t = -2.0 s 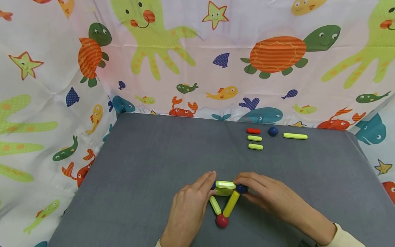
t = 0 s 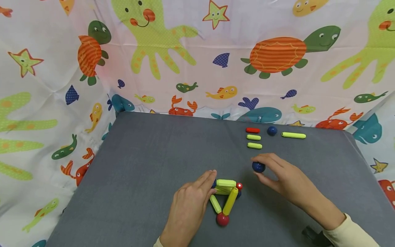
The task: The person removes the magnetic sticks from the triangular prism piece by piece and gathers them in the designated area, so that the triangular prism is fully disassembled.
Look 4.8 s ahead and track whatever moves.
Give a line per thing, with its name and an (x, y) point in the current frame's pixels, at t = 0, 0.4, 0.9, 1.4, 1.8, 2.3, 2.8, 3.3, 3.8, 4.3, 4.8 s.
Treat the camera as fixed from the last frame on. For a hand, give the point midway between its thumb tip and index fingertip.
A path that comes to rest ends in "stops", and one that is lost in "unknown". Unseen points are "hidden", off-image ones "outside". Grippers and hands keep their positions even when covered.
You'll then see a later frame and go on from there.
blue magnetic ball: (259, 166) (274, 145) (275, 142) stops
short red magnetic stick: (239, 187) (239, 187) (239, 187) (239, 187) (239, 187) (240, 187) (246, 188) (249, 190) (247, 190) (246, 190) (250, 179)
right hand: (255, 168) (271, 147) (273, 142) (275, 141) (256, 163) (239, 189) (246, 189) (247, 192) (242, 192) (242, 191) (247, 180)

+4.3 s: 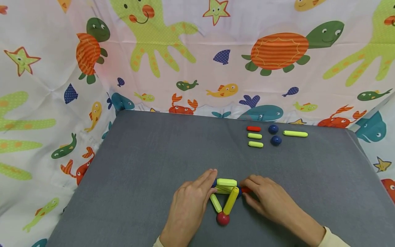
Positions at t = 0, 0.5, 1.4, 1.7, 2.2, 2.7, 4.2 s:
short red magnetic stick: (247, 189) (251, 178) (256, 154) stops
short lime-green magnetic stick: (227, 182) (227, 182) (227, 182) (227, 182) (227, 182) (226, 183) (239, 172)
right hand: (243, 190) (248, 179) (255, 154) (255, 154) (250, 157) (221, 185) (230, 173)

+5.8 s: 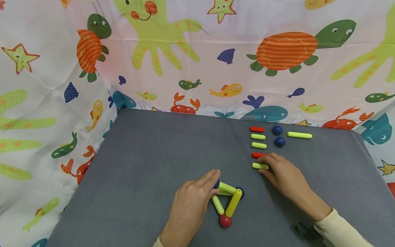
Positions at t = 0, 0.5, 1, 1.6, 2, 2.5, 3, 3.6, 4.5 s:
long yellow magnetic stick: (233, 203) (233, 203) (234, 206) (242, 221) (244, 224) (243, 225) (241, 225) (241, 225) (280, 187)
right hand: (259, 167) (244, 186) (236, 203) (238, 226) (238, 228) (233, 228) (231, 226) (231, 226) (270, 187)

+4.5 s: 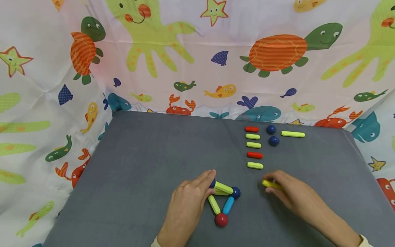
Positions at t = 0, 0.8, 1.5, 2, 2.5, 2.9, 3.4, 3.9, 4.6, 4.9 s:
long yellow magnetic stick: (273, 185) (296, 148) (294, 144) stops
left hand: (217, 182) (217, 182) (217, 183) (217, 182) (217, 182) (217, 182) (212, 177) (210, 179) (213, 189) (212, 189)
right hand: (264, 185) (290, 148) (288, 144) (287, 144) (287, 144) (276, 153) (241, 183) (215, 186) (207, 188) (209, 189)

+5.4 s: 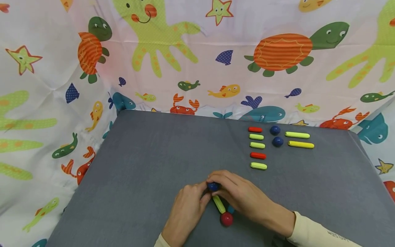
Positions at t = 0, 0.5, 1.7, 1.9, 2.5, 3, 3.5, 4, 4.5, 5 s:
blue magnetic ball: (213, 186) (212, 185) (215, 179) (223, 172) (273, 156) (282, 152) stops
right hand: (213, 188) (212, 188) (214, 180) (221, 174) (269, 158) (279, 153) (278, 155) (277, 152) (248, 173) (228, 190)

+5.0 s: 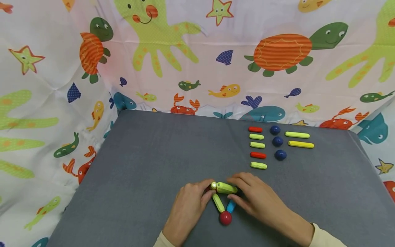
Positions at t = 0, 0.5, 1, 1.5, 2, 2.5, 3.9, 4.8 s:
long lime-green magnetic stick: (226, 187) (228, 186) (237, 185) (241, 186) (244, 188) (246, 186) (306, 154) (305, 157)
right hand: (228, 189) (230, 190) (236, 190) (238, 190) (240, 191) (241, 189) (306, 157) (307, 158)

